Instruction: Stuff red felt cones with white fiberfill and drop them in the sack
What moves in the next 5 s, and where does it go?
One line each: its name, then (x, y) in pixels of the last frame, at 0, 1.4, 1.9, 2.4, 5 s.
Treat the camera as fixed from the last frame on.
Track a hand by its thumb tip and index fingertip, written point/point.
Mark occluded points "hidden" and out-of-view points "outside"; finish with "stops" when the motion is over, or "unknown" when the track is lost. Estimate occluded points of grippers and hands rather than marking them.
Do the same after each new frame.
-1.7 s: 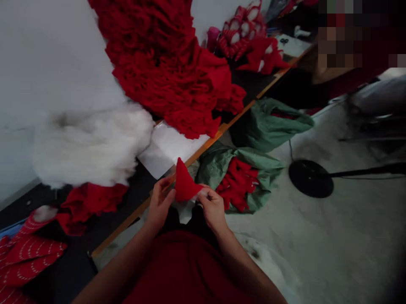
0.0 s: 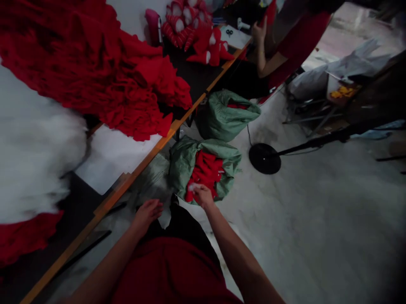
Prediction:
red felt cone: hidden outside outside (6, 245) outside
small white fiberfill wisp: (192, 187) outside hidden hidden hidden
left hand: (159, 200)/(158, 201) outside outside (7, 262)/(31, 244) outside
right hand: (193, 181)/(192, 185) outside outside (31, 221)/(22, 210) outside

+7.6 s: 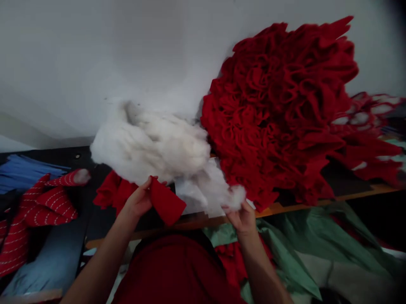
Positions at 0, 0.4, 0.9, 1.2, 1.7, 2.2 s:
red felt cone: (166, 201) (173, 192) (159, 175) (161, 178) (168, 171) (158, 177)
white fiberfill tuft: (224, 196) (184, 200) (192, 208) (169, 202) (172, 189) (199, 184)
left hand: (152, 176)/(156, 176) (167, 176)/(171, 177) (145, 160)/(148, 159) (155, 163)/(158, 164) (166, 186)/(164, 178) (159, 175)/(156, 175)

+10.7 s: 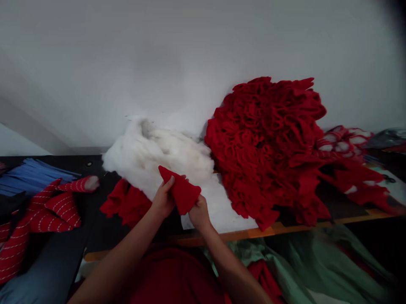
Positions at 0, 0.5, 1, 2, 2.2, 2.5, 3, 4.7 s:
red felt cone: (181, 192) (178, 191) (150, 199) (183, 179) (189, 175) (193, 179) (190, 180) (193, 181)
white fiberfill tuft: hidden hidden hidden hidden (255, 189) (201, 192) (193, 192) (196, 189)
left hand: (173, 175)/(178, 175) (174, 178)/(177, 176) (150, 187)/(153, 185) unknown
right hand: (184, 199)/(178, 189) (177, 204)/(168, 193) (182, 184)/(186, 168) unknown

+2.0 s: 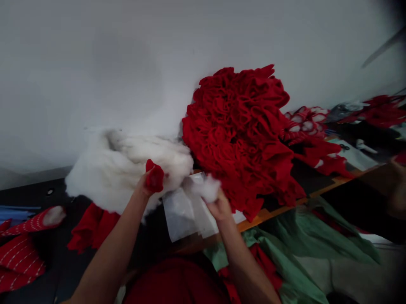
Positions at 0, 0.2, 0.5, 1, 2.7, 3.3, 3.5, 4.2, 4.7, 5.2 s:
red felt cone: (157, 194) (163, 188) (166, 194) (162, 197) (168, 195) (160, 190) (166, 195) (174, 195) (174, 198) (169, 195)
white fiberfill tuft: hidden (231, 194) (173, 211) (165, 213) (172, 204) (161, 195) (172, 196) hidden hidden hidden

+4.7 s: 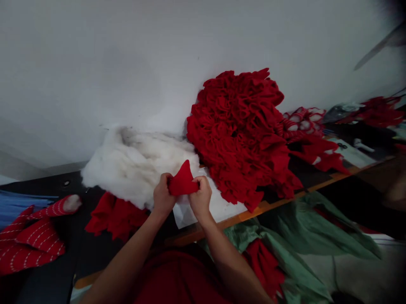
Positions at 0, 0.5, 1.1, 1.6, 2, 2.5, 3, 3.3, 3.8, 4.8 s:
red felt cone: (183, 181) (180, 178) (175, 180) (177, 180) (176, 181) (173, 182) (165, 182) (169, 180) (170, 180) (160, 184)
left hand: (174, 188)/(174, 178) (169, 184)/(173, 179) (173, 186)/(170, 177) (165, 188)/(168, 180) (169, 188)/(171, 181) (166, 185)/(168, 183) (158, 174)/(164, 175) (170, 177)/(170, 173) (166, 172)/(173, 173) (153, 193)/(148, 183)
right hand: (194, 187)/(193, 183) (188, 188)/(186, 187) (179, 191)/(180, 184) (185, 185)/(185, 182) (181, 188)/(181, 185) (178, 189)/(178, 186) (178, 186)/(182, 176) (175, 193)/(168, 181) (177, 190)/(172, 186) (169, 192)/(171, 187)

